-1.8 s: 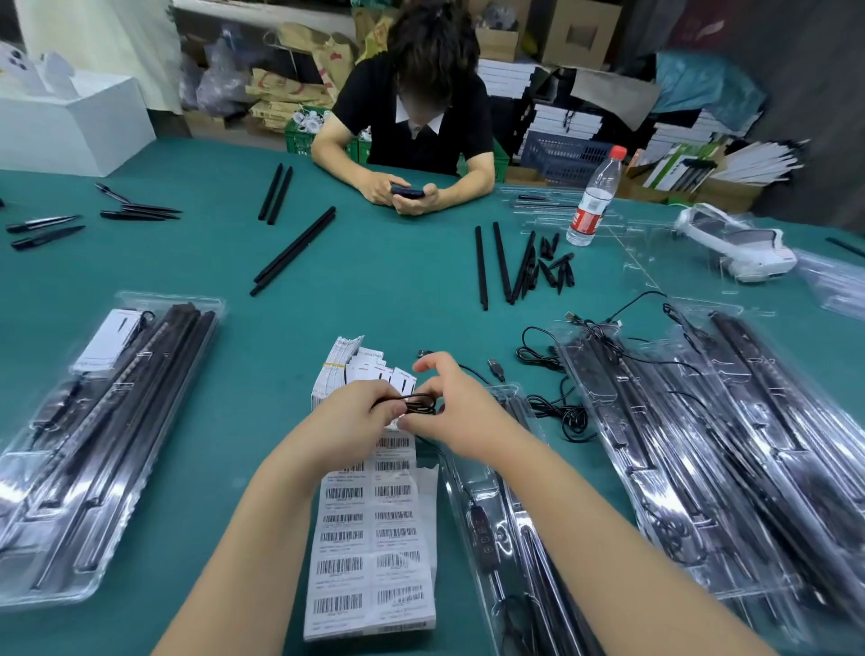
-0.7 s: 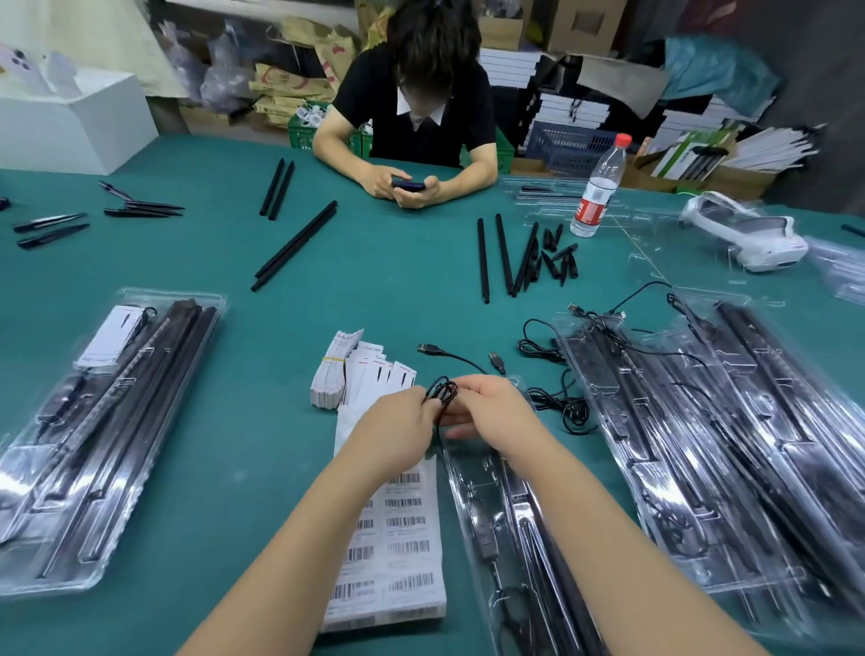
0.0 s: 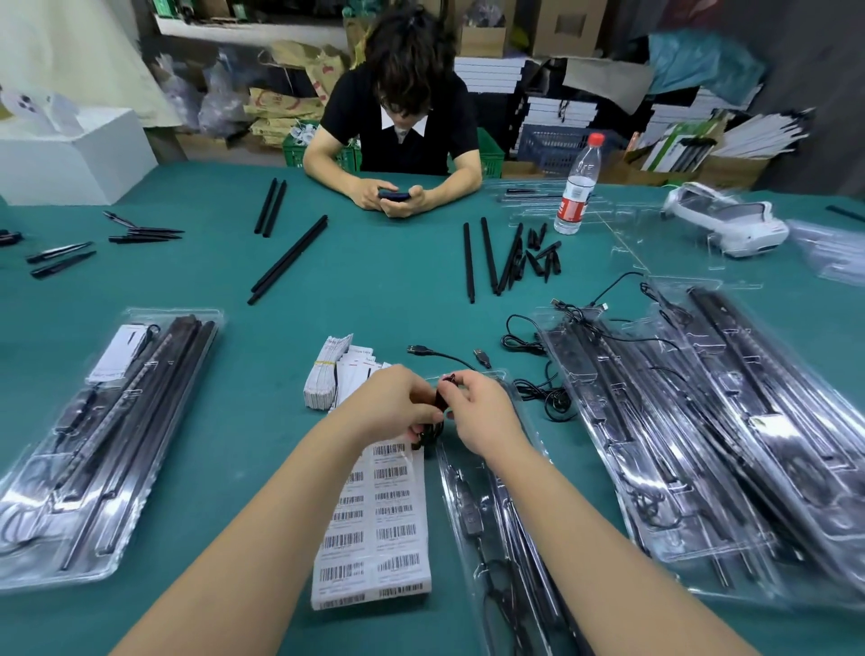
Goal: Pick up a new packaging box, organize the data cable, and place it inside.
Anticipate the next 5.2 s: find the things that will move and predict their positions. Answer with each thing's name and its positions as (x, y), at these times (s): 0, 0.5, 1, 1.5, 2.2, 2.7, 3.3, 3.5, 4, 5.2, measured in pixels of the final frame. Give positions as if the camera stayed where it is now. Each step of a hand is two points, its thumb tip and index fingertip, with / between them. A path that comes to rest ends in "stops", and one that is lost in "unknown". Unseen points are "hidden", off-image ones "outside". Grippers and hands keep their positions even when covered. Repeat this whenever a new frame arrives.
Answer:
coiled black data cable: (437, 413) (432, 407) (420, 417) (425, 423) (426, 432) (432, 433) (434, 431) (436, 429) (436, 423) (446, 427)
left hand: (436, 415)/(437, 421) (434, 406)/(417, 427) (423, 413)/(413, 433) (430, 423)/(414, 437) (430, 436)/(415, 447) (447, 422)/(422, 442) (433, 426)/(418, 440) (443, 426)/(421, 436) (440, 424)/(411, 399) (431, 417)/(425, 401)
right hand: (442, 380)/(438, 385) (427, 439)/(457, 386) (445, 457)/(459, 404) (452, 454)/(463, 403) (445, 453)/(466, 399) (446, 448)/(462, 402) (446, 453)/(460, 408) stops

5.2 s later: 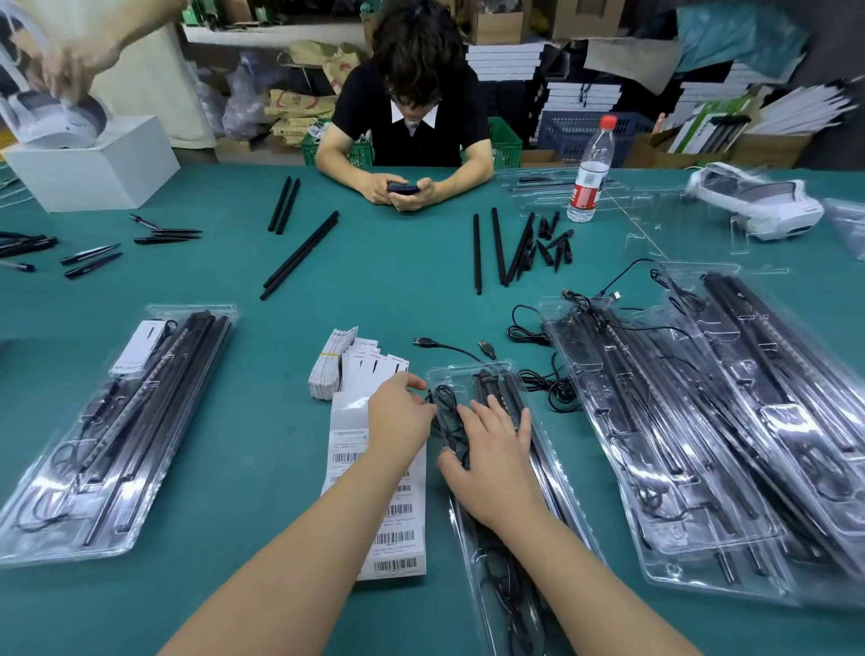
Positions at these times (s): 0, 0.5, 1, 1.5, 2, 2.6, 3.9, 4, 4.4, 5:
left hand: (432, 407)/(426, 391) (430, 404)/(428, 389) (423, 391)/(428, 390) (418, 388)/(427, 390) (421, 378)/(424, 380) (424, 431)/(432, 445) (435, 450)/(444, 453) (436, 445)/(448, 451) (399, 401)/(408, 421) (415, 390)/(383, 385)
right hand: (447, 444)/(461, 399) (445, 442)/(462, 397) (445, 442)/(461, 399) (445, 442)/(461, 398) (444, 444)/(462, 398) (429, 454)/(461, 401) (438, 469)/(459, 401) (438, 466)/(459, 401) stops

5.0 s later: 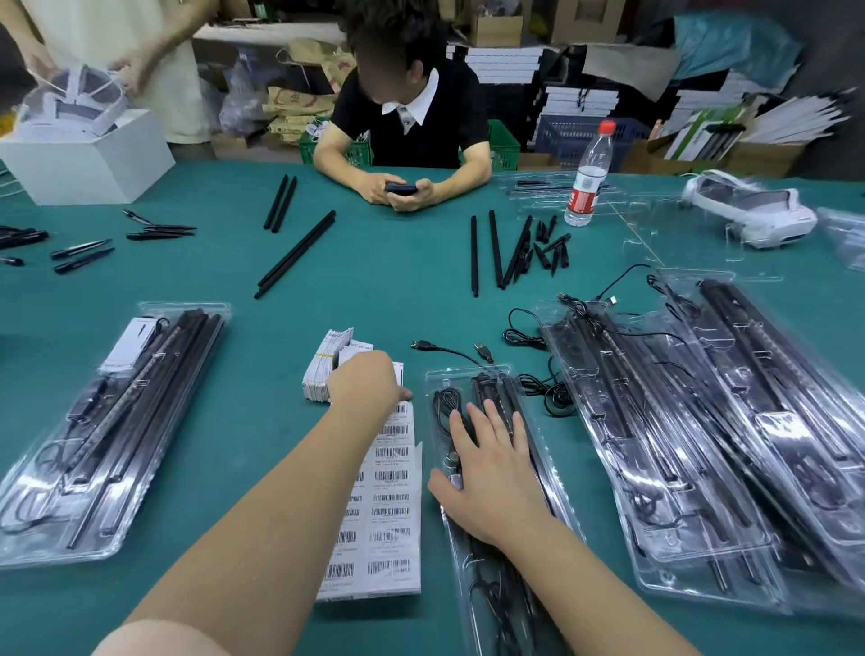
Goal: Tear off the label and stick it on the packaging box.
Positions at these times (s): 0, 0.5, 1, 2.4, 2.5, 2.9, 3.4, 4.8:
small white label card: hidden (390, 300) (431, 441) (414, 444) (417, 447) (416, 434) (430, 429) (425, 428)
left hand: (410, 392)/(378, 387) (381, 306)/(375, 330) (425, 432)/(422, 439) (412, 437)/(409, 436) (417, 441)/(412, 440) (416, 430)/(422, 430) (414, 424)/(425, 414) (414, 423)/(419, 409)
right hand: (435, 466)/(455, 405) (439, 463)/(456, 404) (436, 455)/(458, 403) (447, 458)/(458, 402) stops

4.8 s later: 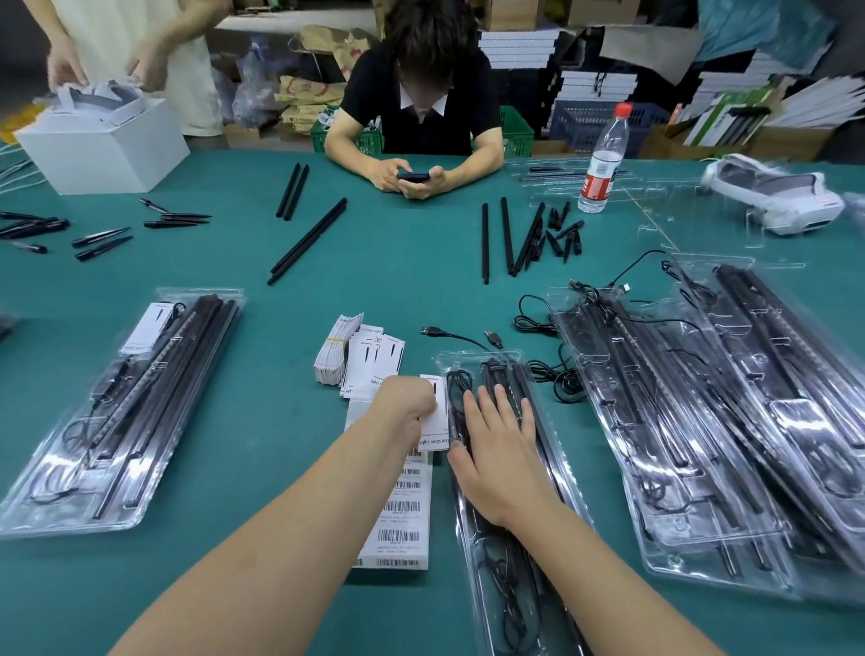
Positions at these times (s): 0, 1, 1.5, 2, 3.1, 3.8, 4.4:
left hand: (423, 407)/(429, 394) (431, 408)/(437, 391) (417, 404)/(427, 392) (420, 401)/(419, 393) (434, 404)/(436, 400) (424, 393)/(442, 379) (416, 396)/(447, 374)
right hand: (456, 436)/(469, 384) (430, 436)/(467, 377) (449, 431)/(471, 380) (456, 425)/(469, 377) (453, 423)/(468, 377) (456, 422)/(468, 377) (461, 420)/(466, 381)

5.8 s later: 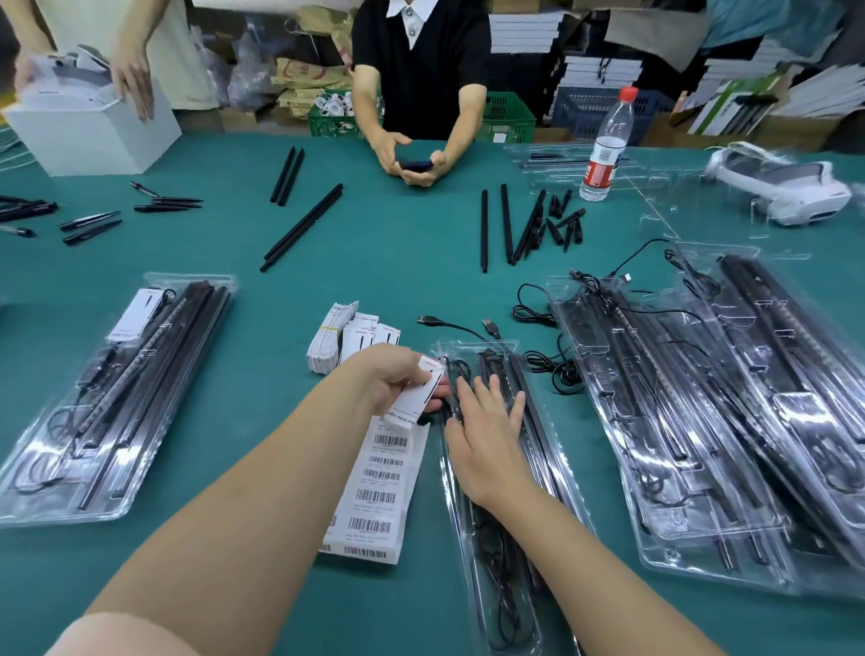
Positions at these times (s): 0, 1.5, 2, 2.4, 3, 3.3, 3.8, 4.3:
small white label card: (415, 391) (446, 383) (424, 376) (442, 381) (449, 394) (454, 388) stops
left hand: (420, 383)/(435, 377) (435, 360)/(444, 363) (413, 358)/(422, 359) (436, 353)/(446, 355) (441, 383)/(463, 377) (442, 381)/(462, 367) (452, 371)/(457, 377) (450, 375)/(450, 380)
right hand: (456, 409)/(464, 368) (457, 411)/(468, 366) (455, 411)/(467, 365) (459, 412)/(466, 366) (457, 415)/(465, 368) (453, 419)/(464, 367) (449, 417)/(467, 366) (436, 422)/(461, 370)

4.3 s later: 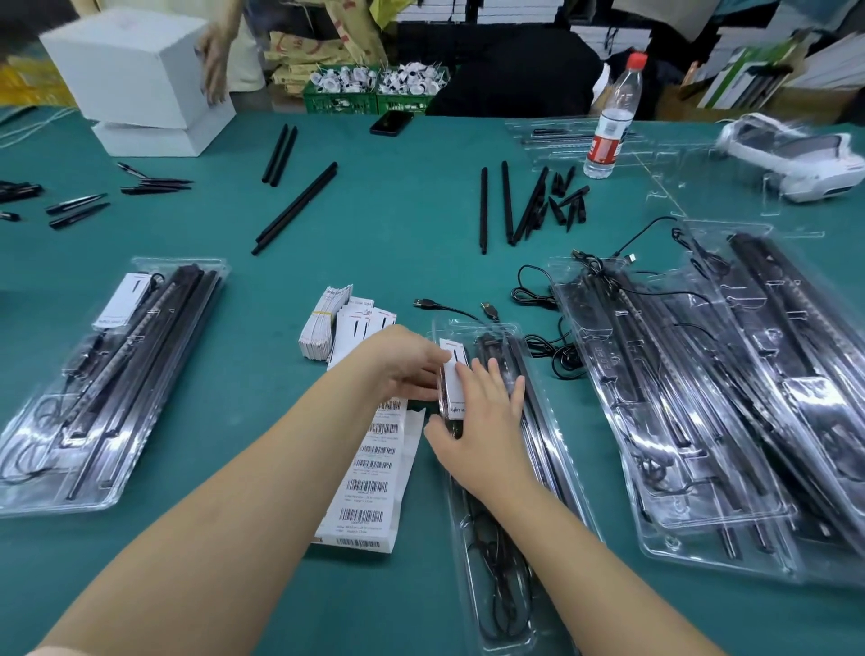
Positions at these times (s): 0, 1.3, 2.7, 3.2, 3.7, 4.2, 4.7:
clear plastic package with black rods: (512, 483) (514, 474) (515, 454) (514, 453) (485, 413) (448, 318) (299, 324)
small white label card: (454, 377) (446, 373) (446, 369) (446, 370) (453, 304) (389, 193) (272, 212)
left hand: (447, 360)/(447, 365) (451, 337)/(427, 336) (439, 305)/(430, 302) (435, 305)/(432, 304) (473, 309)/(470, 324) (392, 235)/(398, 245) (237, 251)/(240, 257)
right hand: (432, 409)/(458, 355) (430, 419)/(460, 357) (432, 306)/(443, 308) (430, 303)/(448, 312) (463, 243)/(466, 257) (457, 257)/(461, 282) (448, 325)/(446, 347)

